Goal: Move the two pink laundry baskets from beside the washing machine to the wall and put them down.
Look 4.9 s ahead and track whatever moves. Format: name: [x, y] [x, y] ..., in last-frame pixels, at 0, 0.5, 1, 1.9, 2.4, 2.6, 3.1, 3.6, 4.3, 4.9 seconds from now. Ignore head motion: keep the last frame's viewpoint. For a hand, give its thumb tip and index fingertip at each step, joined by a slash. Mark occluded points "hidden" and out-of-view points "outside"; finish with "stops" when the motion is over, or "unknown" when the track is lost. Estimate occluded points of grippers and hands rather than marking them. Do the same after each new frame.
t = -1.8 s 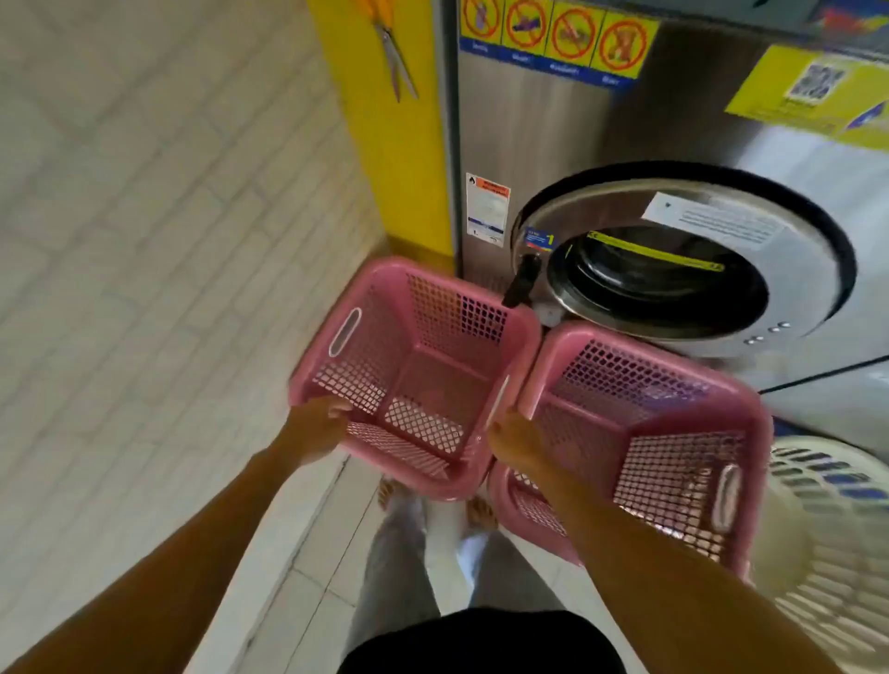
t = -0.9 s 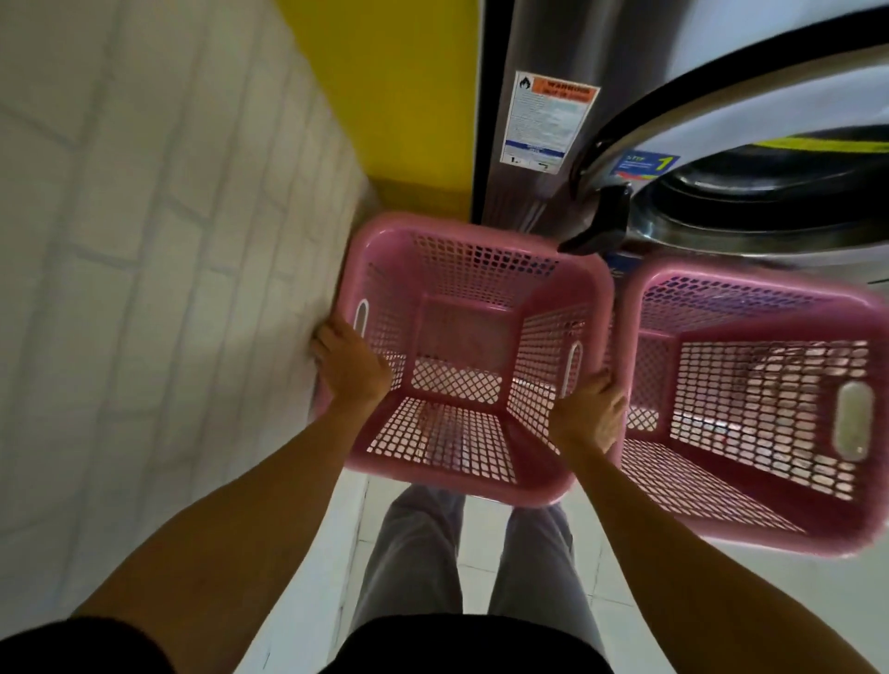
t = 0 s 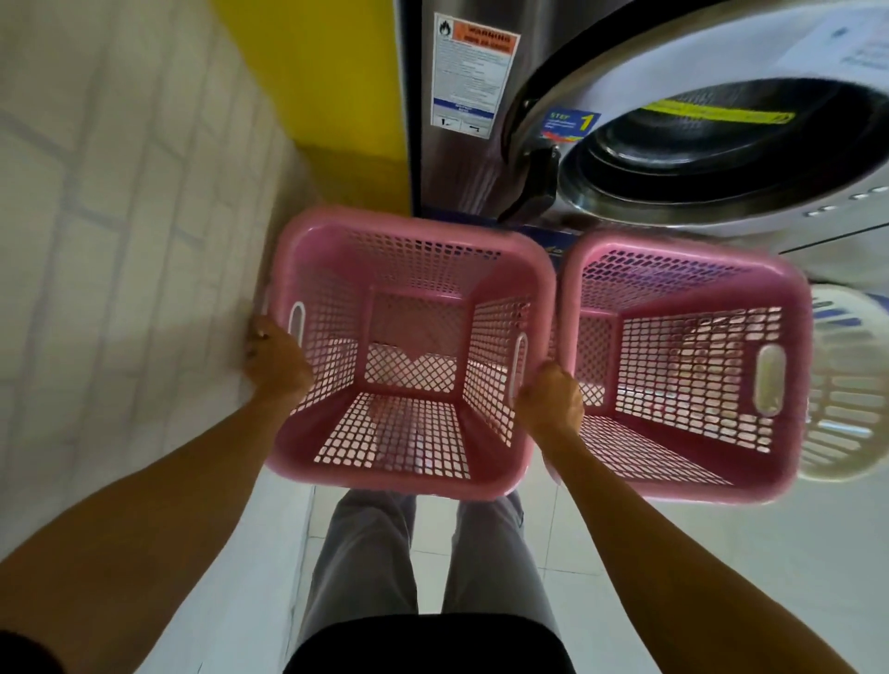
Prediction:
pink laundry basket: [410, 352] [405, 425] [399, 575] outside outside outside outside outside outside outside
left hand: [298, 369]/[259, 329] [276, 412]/[243, 414] [272, 665]/[244, 657] outside outside outside outside outside outside outside
right hand: [530, 392]/[539, 383] [539, 417]/[544, 407] [534, 490]/[528, 467] outside outside outside outside outside outside outside

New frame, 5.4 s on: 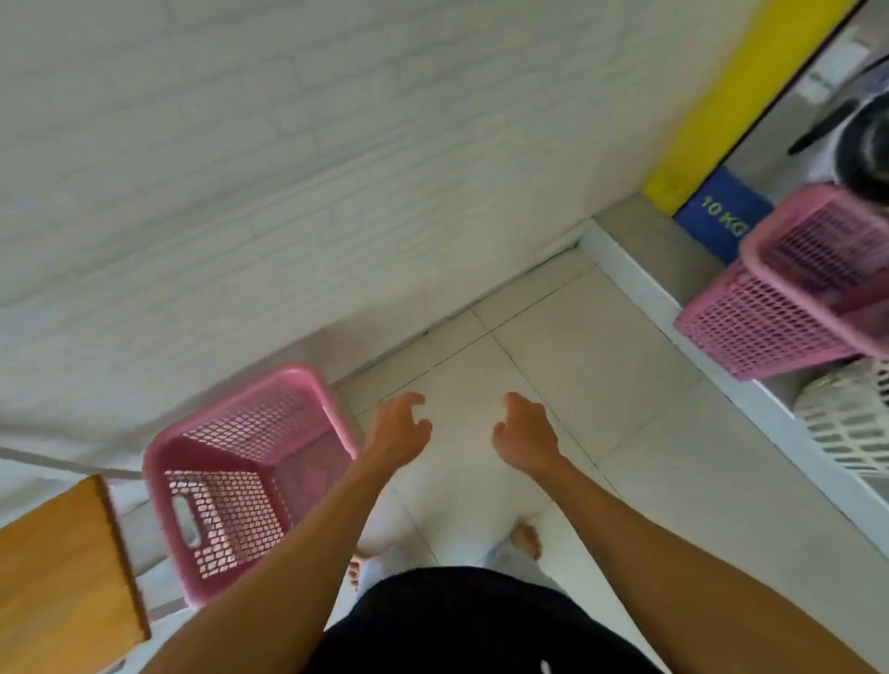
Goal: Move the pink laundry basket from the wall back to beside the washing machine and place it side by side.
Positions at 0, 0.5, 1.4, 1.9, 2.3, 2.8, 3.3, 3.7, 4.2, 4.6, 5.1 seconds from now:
pink laundry basket: [795, 285] [795, 285] [795, 285] outside [879, 253] [876, 250] [776, 249] [667, 299] [537, 348] [484, 354] [440, 359]
left hand: [423, 422]/[423, 399] [702, 384]/[704, 371] [820, 244]/[824, 240] [821, 228]/[822, 219] [800, 233]/[813, 203] [781, 216]/[793, 186] [693, 252]/[686, 205] [586, 359]/[556, 304] [463, 429]/[423, 387] [416, 434]/[372, 399] [381, 423]/[363, 425]
right hand: [505, 425]/[504, 406] [762, 415]/[767, 395] outside outside outside outside [828, 249]/[835, 216] [703, 239]/[702, 202] [572, 274]/[553, 237] [526, 288]/[504, 258] [499, 319]/[489, 296]

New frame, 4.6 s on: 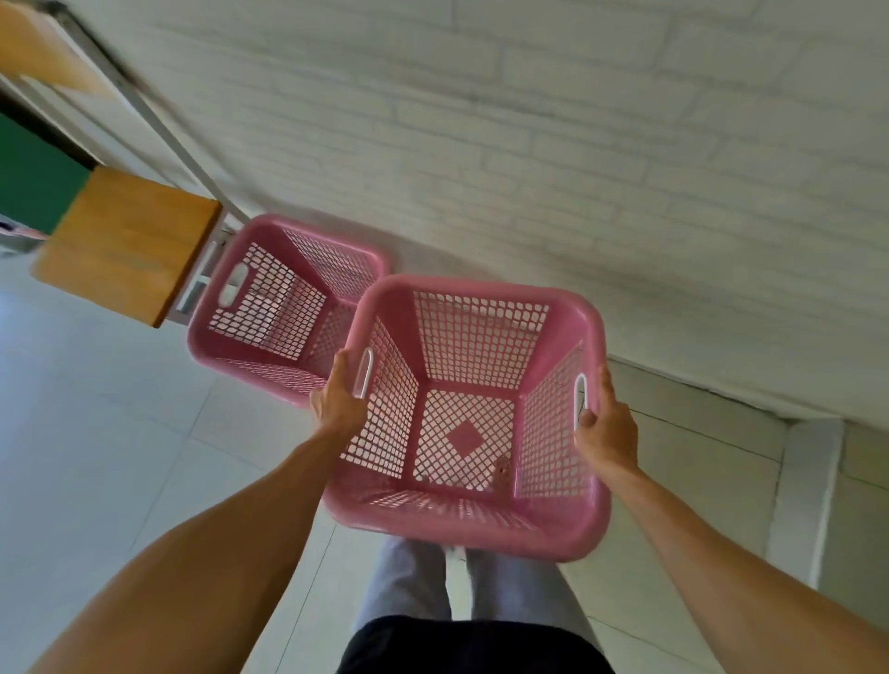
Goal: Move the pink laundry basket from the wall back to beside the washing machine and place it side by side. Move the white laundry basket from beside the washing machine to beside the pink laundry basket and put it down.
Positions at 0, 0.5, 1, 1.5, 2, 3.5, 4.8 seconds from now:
pink laundry basket: [468, 417] [463, 376] [466, 366] [455, 363] stops
left hand: [344, 408]/[346, 345] [369, 364]/[360, 351] [375, 353]/[375, 341] [403, 372]/[413, 347] [550, 451]/[563, 434] outside outside
right hand: [592, 408]/[607, 359] [555, 399]/[574, 371] [545, 396]/[562, 374] [530, 391]/[544, 385] [638, 551]/[654, 536] outside outside

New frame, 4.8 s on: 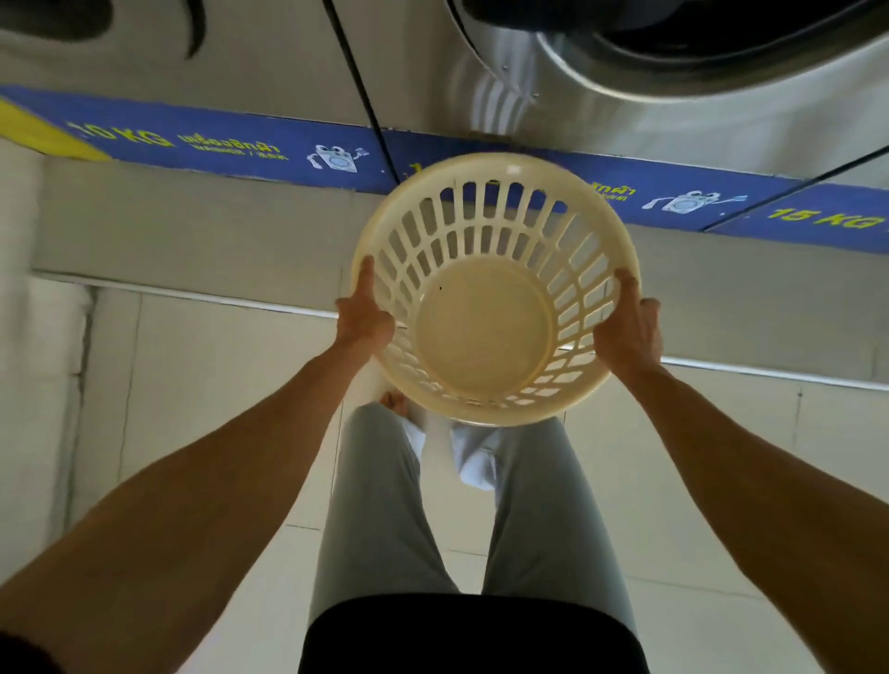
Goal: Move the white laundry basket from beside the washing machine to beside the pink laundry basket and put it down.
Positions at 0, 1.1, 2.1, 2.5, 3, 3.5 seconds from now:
round white laundry basket: [493, 292] [97, 529] outside [30, 563] [79, 524] [106, 520]
left hand: [389, 304]/[367, 255] outside outside outside [27, 661]/outside [78, 638]/[27, 673]
right hand: [611, 323]/[617, 274] [7, 465]/outside outside outside [2, 480]/outside [58, 473]/[25, 469]

